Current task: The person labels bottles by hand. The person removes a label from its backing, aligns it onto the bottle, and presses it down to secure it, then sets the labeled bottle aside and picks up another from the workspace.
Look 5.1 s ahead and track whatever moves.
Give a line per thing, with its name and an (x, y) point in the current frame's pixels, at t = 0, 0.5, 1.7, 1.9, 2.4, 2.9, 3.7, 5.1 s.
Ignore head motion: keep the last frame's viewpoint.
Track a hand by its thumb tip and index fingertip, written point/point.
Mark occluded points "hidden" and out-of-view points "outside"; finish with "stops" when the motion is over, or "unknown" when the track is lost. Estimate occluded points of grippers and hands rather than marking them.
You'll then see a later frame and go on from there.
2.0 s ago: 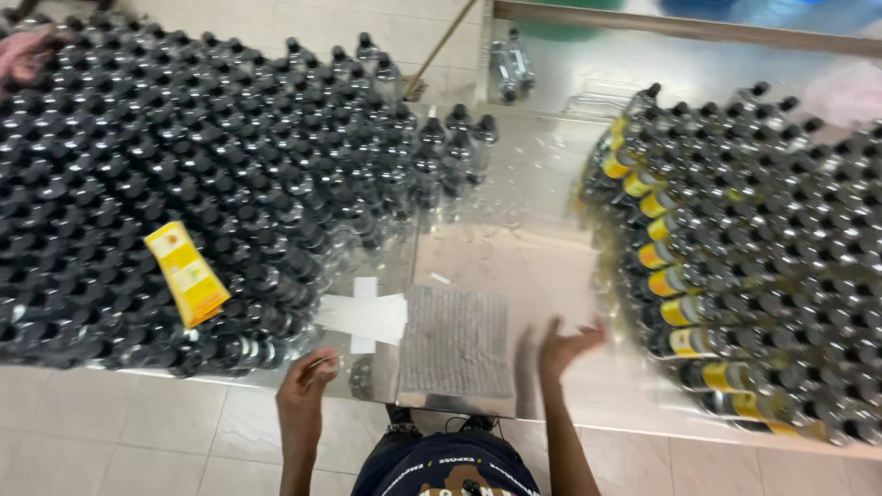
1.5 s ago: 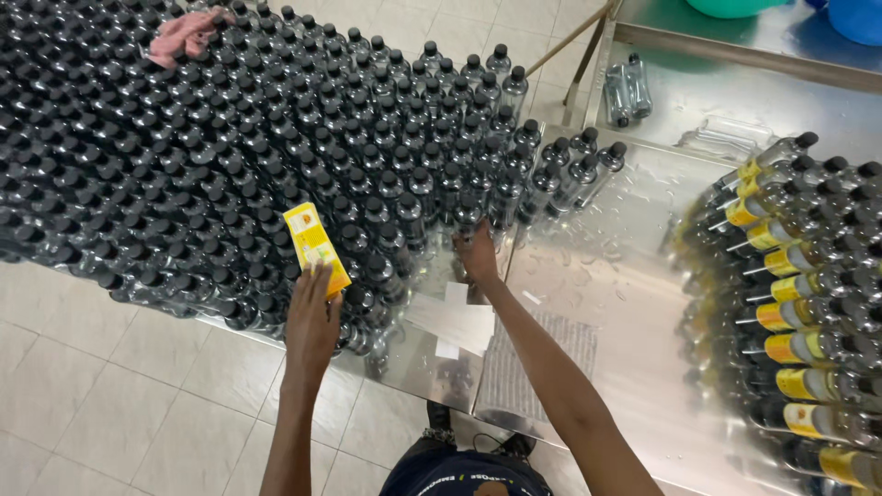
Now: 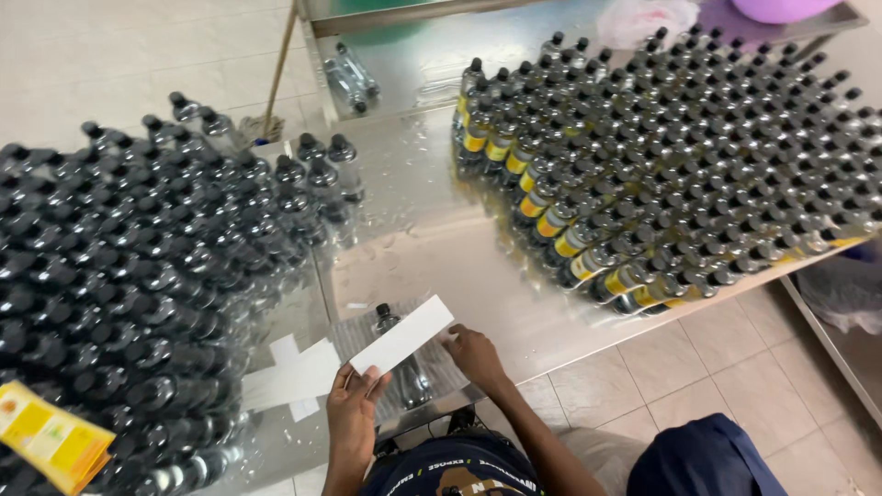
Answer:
yellow sticker label: (402, 336) (327, 421) (398, 342) (382, 364) (377, 350) (379, 322) (363, 417) (377, 351)
clear bottle with yellow label: hidden (501, 139) (478, 292) (462, 308) (454, 319) (456, 327) (439, 347) (439, 333)
left hand: (371, 370)/(362, 361) (309, 423)/(302, 417) (396, 301)/(402, 292) (386, 306)/(405, 292) (364, 313)/(372, 308) (354, 321)/(351, 295) (385, 388)/(392, 384) (397, 328)/(399, 317)
right hand: (445, 339)/(448, 332) (496, 163)/(500, 157) (477, 207)/(472, 209) (460, 223)/(452, 229) (450, 223)/(443, 231) (443, 235)/(439, 247) (391, 262)/(392, 279) (399, 244)/(401, 257)

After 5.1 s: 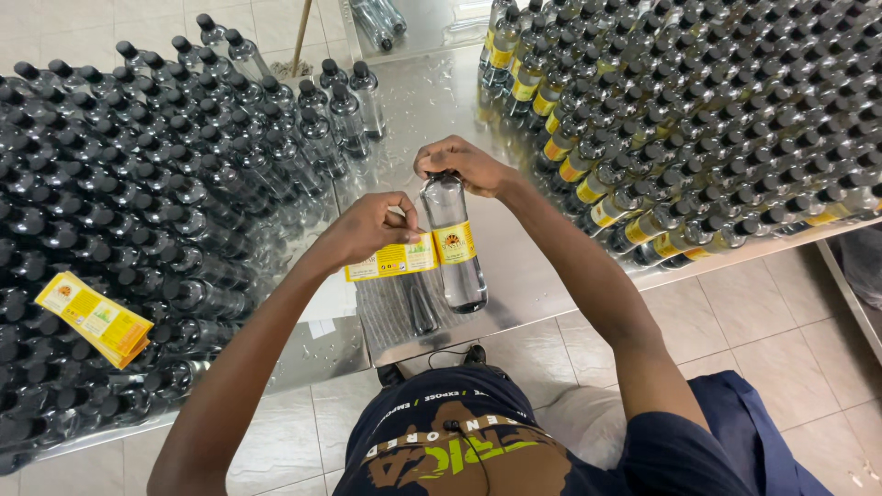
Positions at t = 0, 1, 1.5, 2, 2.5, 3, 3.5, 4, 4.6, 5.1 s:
yellow sticker label: (393, 258) (376, 237) (407, 201) (376, 291) (353, 290) (384, 282) (393, 292) (407, 286) (440, 280) (442, 259)
clear bottle with yellow label: (453, 241) (469, 104) (487, 173) (492, 70) (496, 72) stops
left hand: (414, 242)/(416, 231) (363, 249)/(363, 216) (403, 228)/(398, 188) (380, 314)/(362, 292) (353, 320)/(339, 308) (354, 291)/(364, 278) (366, 296)/(365, 287) (385, 283)/(386, 279) (436, 269)/(429, 254) (422, 258)/(424, 253)
right hand: (419, 161)/(421, 176) (467, 85)/(468, 75) (485, 116)/(477, 116) (489, 51)/(494, 50) (478, 77)/(486, 49) (395, 284)/(386, 275) (365, 308)/(361, 273) (397, 304)/(401, 269) (450, 264)/(446, 239) (433, 269)/(442, 240)

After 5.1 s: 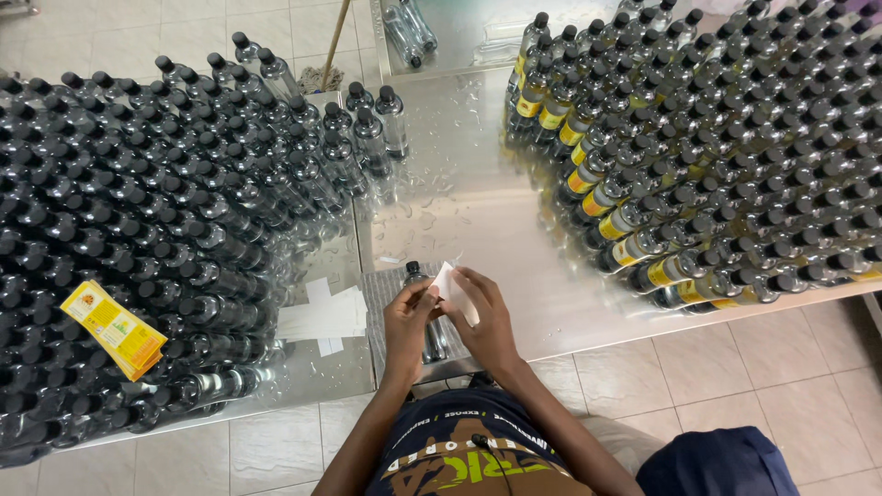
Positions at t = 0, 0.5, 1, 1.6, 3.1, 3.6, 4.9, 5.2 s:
yellow sticker label: (453, 292) (453, 301) (444, 302) (418, 319) (415, 300) (419, 313) (416, 322) (414, 322)
white label backing strip: hidden hidden hidden hidden (373, 304) (396, 291) (309, 313) (309, 313)
left hand: (434, 290)/(436, 282) (441, 295)/(442, 286) (447, 302)/(450, 288) (396, 284)/(379, 266) (342, 310)/(364, 300) (396, 309)/(402, 292) (410, 320)/(414, 319) (405, 316)/(403, 314)
right hand: (443, 302)/(455, 273) (440, 307)/(447, 283) (457, 295)/(457, 289) (493, 306)/(484, 302) (447, 296)/(440, 303) (441, 302)/(434, 303) (429, 355)/(419, 354) (455, 342)/(445, 338)

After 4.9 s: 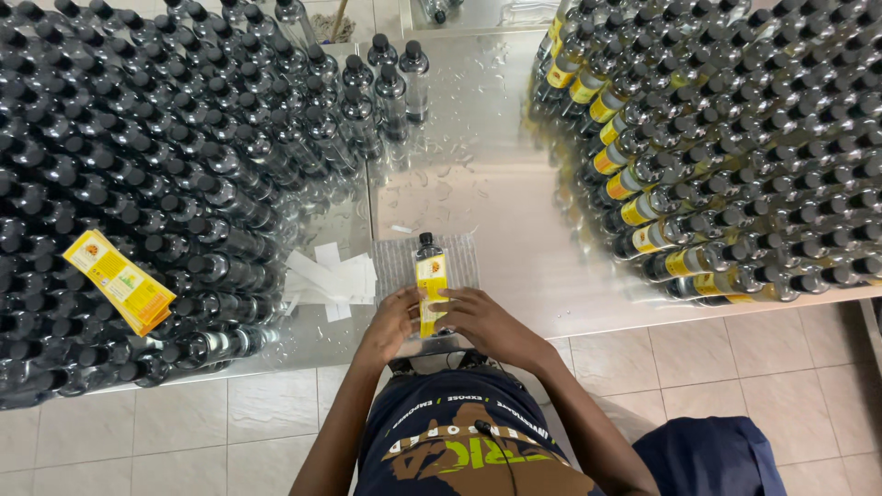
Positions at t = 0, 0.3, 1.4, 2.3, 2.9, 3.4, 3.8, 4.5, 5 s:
clear bottle with black cap: (433, 282) (433, 282) (433, 282) (433, 282) (433, 282) (433, 282) (433, 282) (441, 285) (421, 301)
left hand: (424, 290)/(427, 290) (419, 286)/(417, 284) (429, 293)/(427, 299) (428, 286)/(427, 291) (428, 287)/(427, 290) (429, 288)/(426, 290) (434, 286)/(425, 288) (446, 331)/(415, 301) (377, 266)/(399, 249)
right hand: (447, 329)/(437, 327) (474, 318)/(463, 312) (452, 293)/(459, 290) (448, 283)/(453, 288) (450, 283)/(455, 290) (449, 284)/(454, 289) (449, 287)/(454, 288) (445, 309)/(470, 294) (448, 339)/(444, 319)

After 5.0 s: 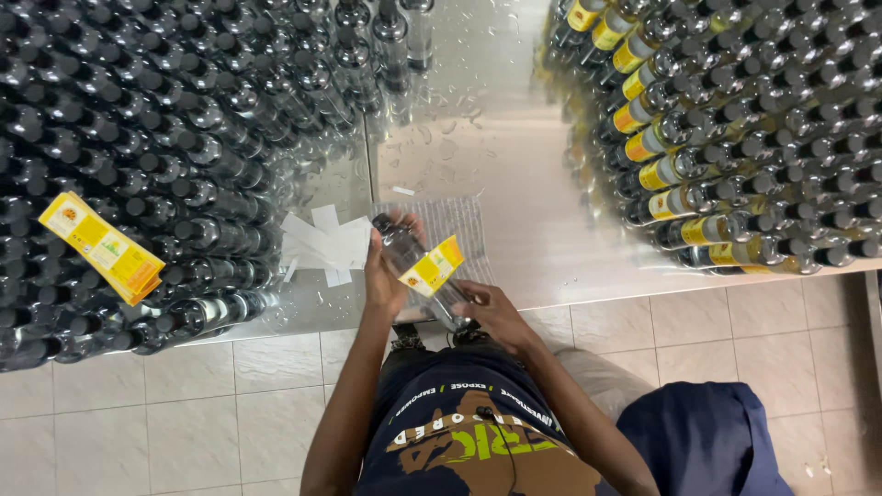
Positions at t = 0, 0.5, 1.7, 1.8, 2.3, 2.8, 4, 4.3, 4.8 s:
clear bottle with black cap: (420, 271) (440, 290) (448, 265) (449, 262) (441, 249) (455, 253) (442, 238) (441, 240) (481, 225)
yellow sticker label: (433, 266) (470, 290) (466, 293) (462, 286) (463, 264) (473, 256) (448, 253) (447, 257) (484, 239)
left hand: (374, 230)/(397, 212) (413, 220)/(423, 227) (443, 205)/(452, 217) (443, 205)/(453, 215) (415, 193)/(421, 208) (381, 171)/(428, 179) (414, 201)/(437, 204) (396, 198)/(422, 203) (458, 216)/(451, 183)
right hand: (449, 308)/(444, 286) (480, 236)/(469, 231) (467, 247)/(452, 191) (463, 251)/(457, 193) (465, 268)/(485, 210) (505, 288)/(461, 296) (442, 299)/(454, 262) (435, 302)/(472, 251) (460, 290)/(483, 245)

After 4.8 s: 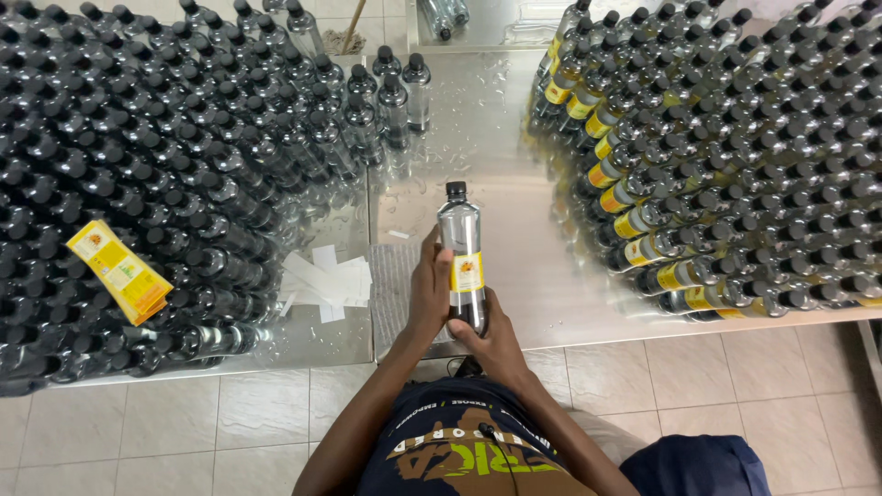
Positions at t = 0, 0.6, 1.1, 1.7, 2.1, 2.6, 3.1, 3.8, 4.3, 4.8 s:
clear bottle with black cap: (463, 259) (540, 275) (563, 191) (577, 120) stops
yellow sticker label: (466, 271) (539, 289) (555, 201) (570, 129) stops
clear bottle with black cap: (416, 92) (416, 92) (416, 92) (416, 92) (416, 92) (424, 92) (458, 248) (421, 280) stops
yellow sticker label: (119, 270) (119, 270) (119, 270) (119, 270) (119, 270) (119, 270) (123, 261) (376, 251) (454, 261) (440, 260)
left hand: (444, 251)/(440, 225) (476, 322)/(478, 291) (413, 327)/(410, 307) (317, 366)/(317, 350) (155, 338)/(149, 324) (144, 314)/(123, 289) (141, 303)/(135, 290) (330, 264)/(323, 253) (436, 266)/(428, 252) (433, 267)/(434, 258)
right hand: (446, 322)/(469, 284) (518, 303)/(542, 278) (535, 207)/(574, 194) (539, 164)/(550, 154) (412, 140)/(420, 113) (411, 112)/(428, 83) (452, 250)/(466, 249) (443, 260)/(458, 240) (436, 274)/(442, 244) (442, 273)/(441, 254)

